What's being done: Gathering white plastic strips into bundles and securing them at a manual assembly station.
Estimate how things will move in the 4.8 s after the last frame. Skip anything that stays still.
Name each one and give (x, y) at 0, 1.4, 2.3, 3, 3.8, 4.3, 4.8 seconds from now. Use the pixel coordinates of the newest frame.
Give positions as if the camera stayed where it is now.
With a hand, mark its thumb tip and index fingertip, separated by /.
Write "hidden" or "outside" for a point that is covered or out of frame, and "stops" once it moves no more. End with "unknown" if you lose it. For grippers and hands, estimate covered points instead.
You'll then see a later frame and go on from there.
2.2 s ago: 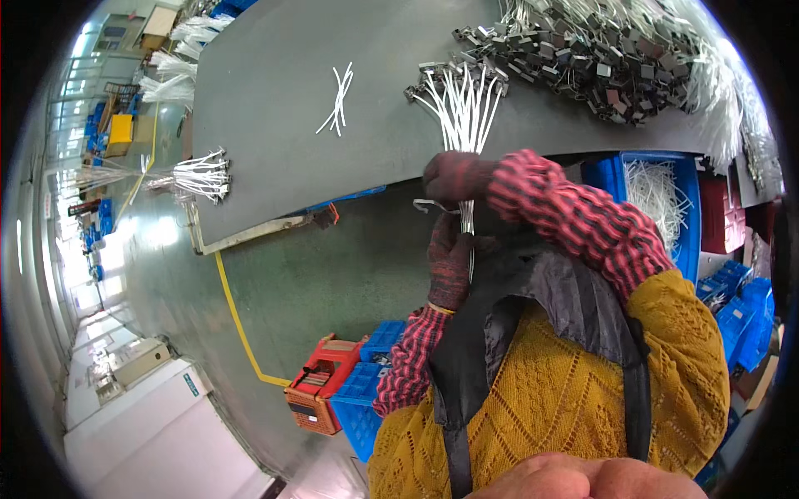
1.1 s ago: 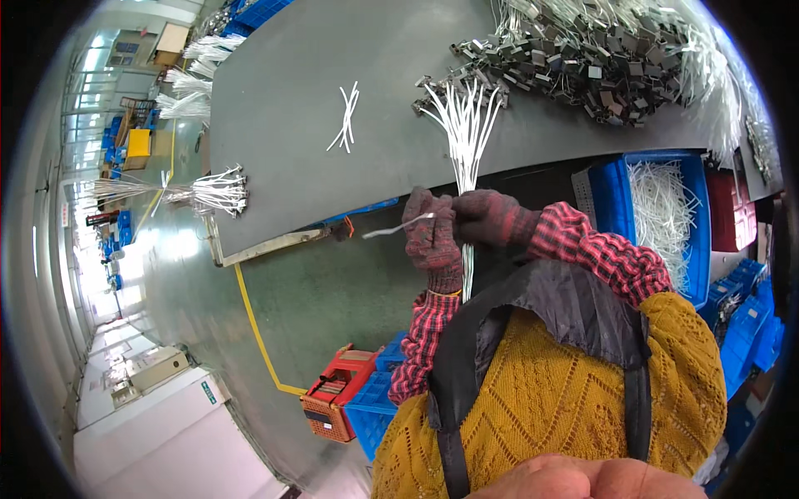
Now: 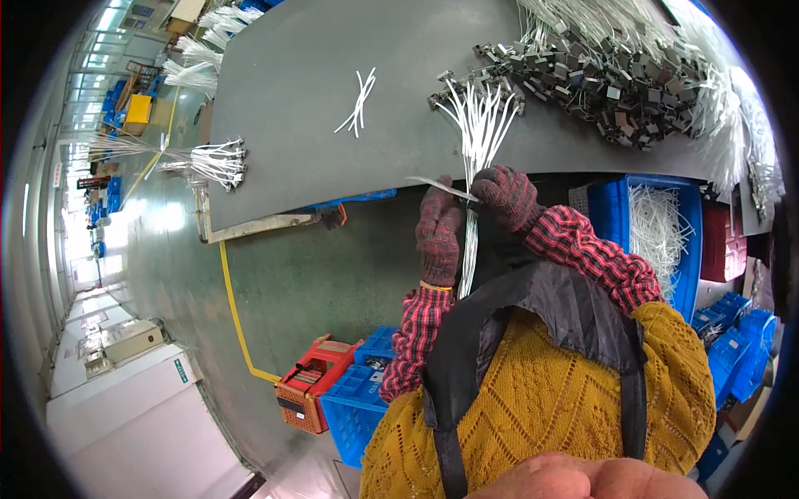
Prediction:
bundle of white-sleeved wires with metal clips: (474, 175) (478, 178) (487, 178) (393, 61) (213, 152) (159, 200) (143, 237)
white tying strip: (452, 190) (475, 215) (481, 210) hidden hidden hidden hidden
bundle of white-sleeved wires with metal clips: (190, 158) (190, 158) (190, 158) (190, 158) (190, 158) (151, 213) (148, 236)
left hand: (453, 207)/(446, 184) (445, 201)/(448, 195) (449, 204)/(446, 201) (313, 362)/(319, 364) (347, 339)/(340, 341) (224, 316)/(229, 315) (141, 224)/(142, 222)
right hand: (479, 204)/(471, 187) (478, 204)/(471, 204) (516, 223)/(514, 215) (344, 14)/(336, 16) (170, 140)/(170, 115) (115, 186)/(118, 180) (114, 229)/(108, 207)

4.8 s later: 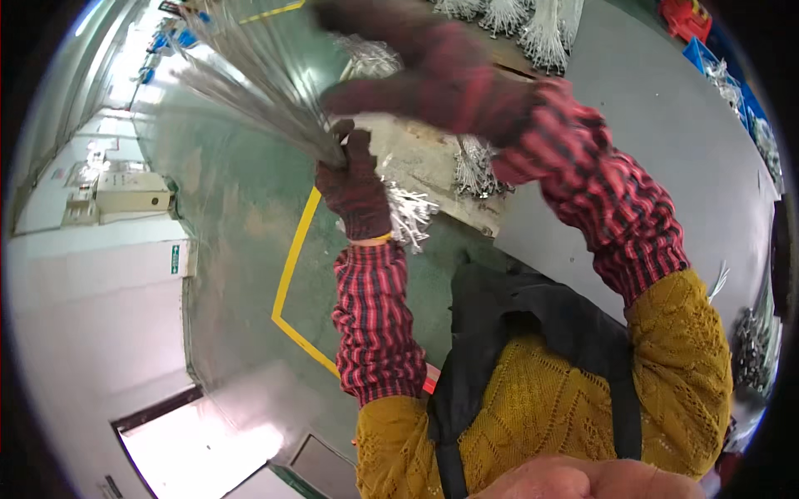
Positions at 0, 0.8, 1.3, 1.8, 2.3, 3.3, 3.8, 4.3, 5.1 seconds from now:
bundle of white-sleeved wires with metal clips: (356, 175) (428, 134) (437, 108) (464, 96) hidden hidden hidden hidden hidden
bundle of white-sleeved wires with metal clips: (350, 168) (451, 136) (443, 108) (471, 88) hidden hidden hidden hidden hidden
bundle of white-sleeved wires with metal clips: (477, 162) (492, 133) (463, 118) (483, 102) hidden hidden hidden hidden hidden
left hand: (360, 134)/(350, 125) (446, 142)/(444, 131) (472, 119)/(476, 107) (428, 159)/(428, 157) (550, 26)/(548, 33) (740, 198)/(739, 206) (751, 219)/(748, 223) (745, 238)/(741, 235) (751, 208)/(749, 208)
right hand: (327, 111)/(329, 14) (482, 152)/(507, 107) (455, 123)/(459, 116) (494, 122)/(497, 114) (659, 199)/(653, 193) (732, 280)/(729, 276) (755, 292)/(751, 288) (743, 300)/(741, 297) (758, 289)/(756, 287)

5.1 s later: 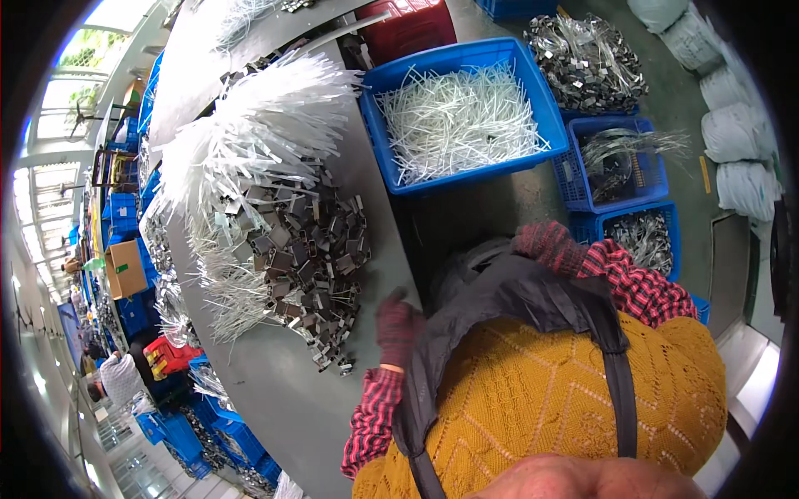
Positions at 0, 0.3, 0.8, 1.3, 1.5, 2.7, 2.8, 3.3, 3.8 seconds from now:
handful of short white plastic strips: hidden hidden hidden hidden (476, 164) (443, 124) (445, 126) (464, 101) (431, 95)
small tuft of white plastic strips: hidden hidden hidden hidden hidden hidden hidden (453, 59) (503, 12)
left hand: (412, 309)/(409, 300) (423, 274)/(417, 260) (429, 195)/(428, 195) (449, 189)/(449, 194) (447, 178)/(448, 182) (466, 124)/(467, 120) (466, 127)/(468, 121) (478, 121)/(475, 116) (451, 100)/(450, 106)
right hand: (523, 253)/(517, 250) (535, 263)/(527, 259) (521, 154)/(515, 148) (479, 168)/(474, 156) (479, 163)/(483, 158) (480, 137)/(475, 115) (485, 143)/(480, 121) (448, 72)/(442, 84) (489, 8)/(480, 11)

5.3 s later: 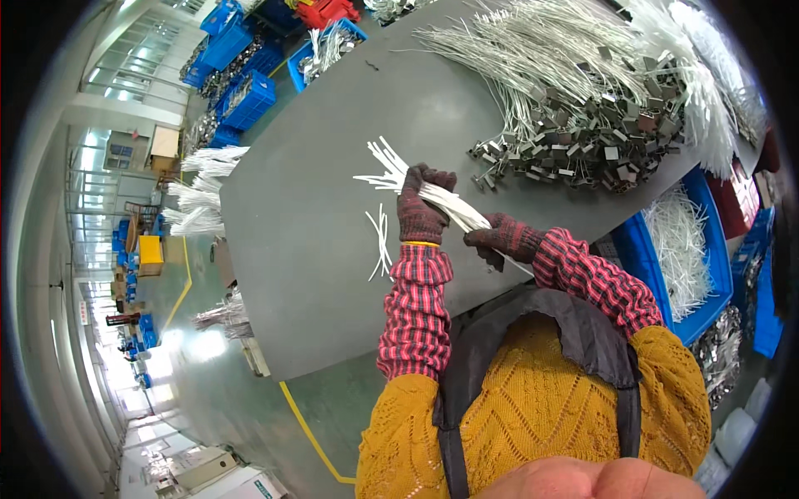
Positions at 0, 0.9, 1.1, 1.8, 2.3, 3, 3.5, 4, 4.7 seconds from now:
handful of short white plastic strips: (434, 196) (449, 199) (443, 201) (473, 213) (467, 221) (470, 239) (444, 255) (430, 199) (398, 241)
single white plastic strip: hidden hidden hidden (444, 160) (447, 176) (404, 165) (399, 194) hidden hidden
single white plastic strip: hidden hidden hidden hidden hidden hidden hidden (473, 255) (499, 253)
left hand: (411, 167)/(423, 167) (456, 186)/(460, 182) (453, 190)/(453, 180) (485, 222)/(493, 199) (479, 222)/(487, 205) (482, 239)/(487, 225) (448, 248)/(456, 244) (452, 211)/(451, 202) (396, 228)/(399, 223)
right hand: (468, 238)/(471, 238) (452, 213)/(461, 205) (444, 209)/(456, 205) (447, 117)/(439, 116) (453, 163)/(439, 156) (458, 151)/(456, 156) (432, 205)/(442, 198) (435, 154)/(429, 147) (489, 267)/(497, 256)

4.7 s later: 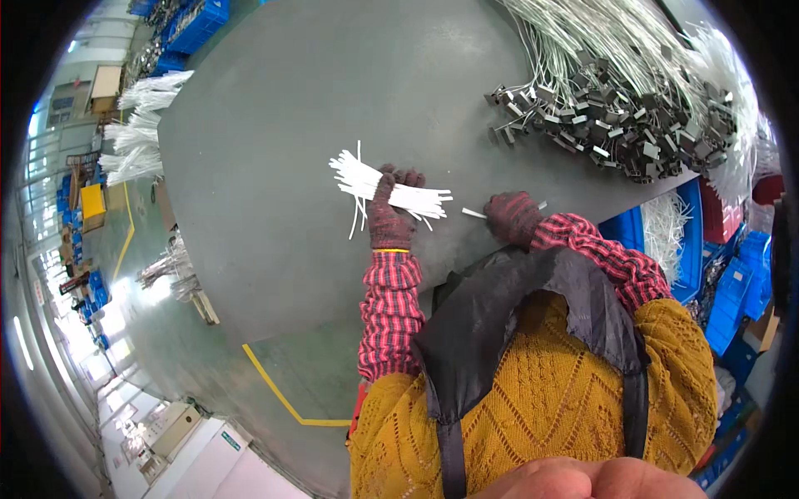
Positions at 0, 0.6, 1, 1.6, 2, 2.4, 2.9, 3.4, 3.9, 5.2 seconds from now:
handful of short white plastic strips: (390, 191) (495, 206) (494, 210) (564, 180) (570, 202) (555, 191) (493, 245) (568, 194) (565, 203) (635, 186)
single wire with metal clip: hidden hidden hidden hidden hidden hidden hidden (631, 206) (625, 196) (634, 223)
single wire with metal clip: hidden hidden hidden hidden hidden hidden hidden (621, 185) (629, 194) (648, 206)
left hand: (388, 176)/(389, 168) (501, 201)/(509, 185) (502, 207)/(512, 202) (571, 169)/(574, 162) (594, 203)/(598, 201) (565, 220)/(569, 206) (499, 274)/(497, 265) (584, 214)/(576, 212) (587, 221)/(587, 211) (638, 216)/(636, 216)
right hand: (487, 225)/(495, 212) (499, 118)/(480, 112) (537, 148)/(513, 134) (621, 187)/(608, 165) (626, 206)/(617, 186) (584, 203)/(587, 181) (591, 169)/(604, 160) (604, 241)/(608, 231) (609, 255)/(612, 248) (642, 255)/(648, 248)

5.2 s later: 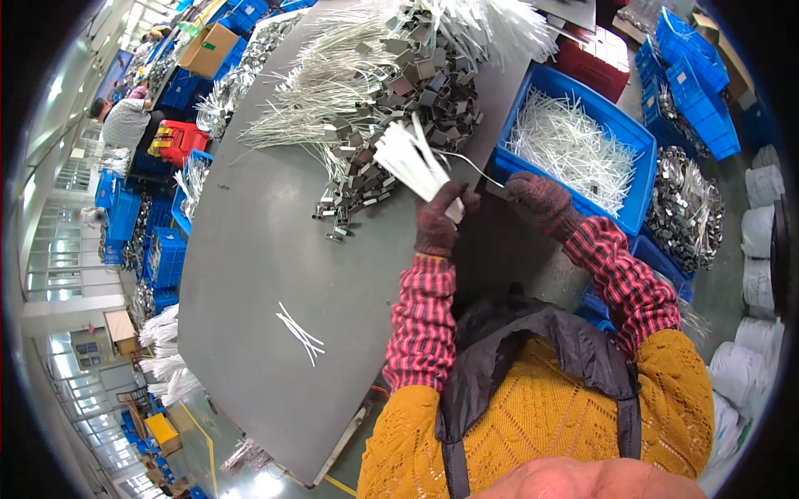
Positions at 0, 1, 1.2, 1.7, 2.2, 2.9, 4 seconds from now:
handful of short white plastic strips: (424, 172) (415, 203) (410, 199) (382, 241) (353, 269) (316, 317) (416, 215)
single wire with metal clip: (449, 200) (462, 233) (508, 243) (530, 254) (461, 267) (295, 274) (295, 274)
single wire with metal clip: (469, 162) (443, 177) (443, 177) (443, 177) (443, 177) (443, 177) (549, 268)
left hand: (453, 188)/(459, 186) (439, 197)/(444, 197) (438, 191)/(439, 191) (400, 223)/(405, 220) (376, 252)/(379, 250) (340, 303)/(343, 303) (448, 200)/(450, 205)
right hand: (509, 204)/(506, 192) (483, 262)/(479, 252) (559, 284)/(559, 275) (637, 296)/(636, 289) (569, 276)/(564, 259) (486, 203)/(494, 167) (611, 304)/(612, 303)

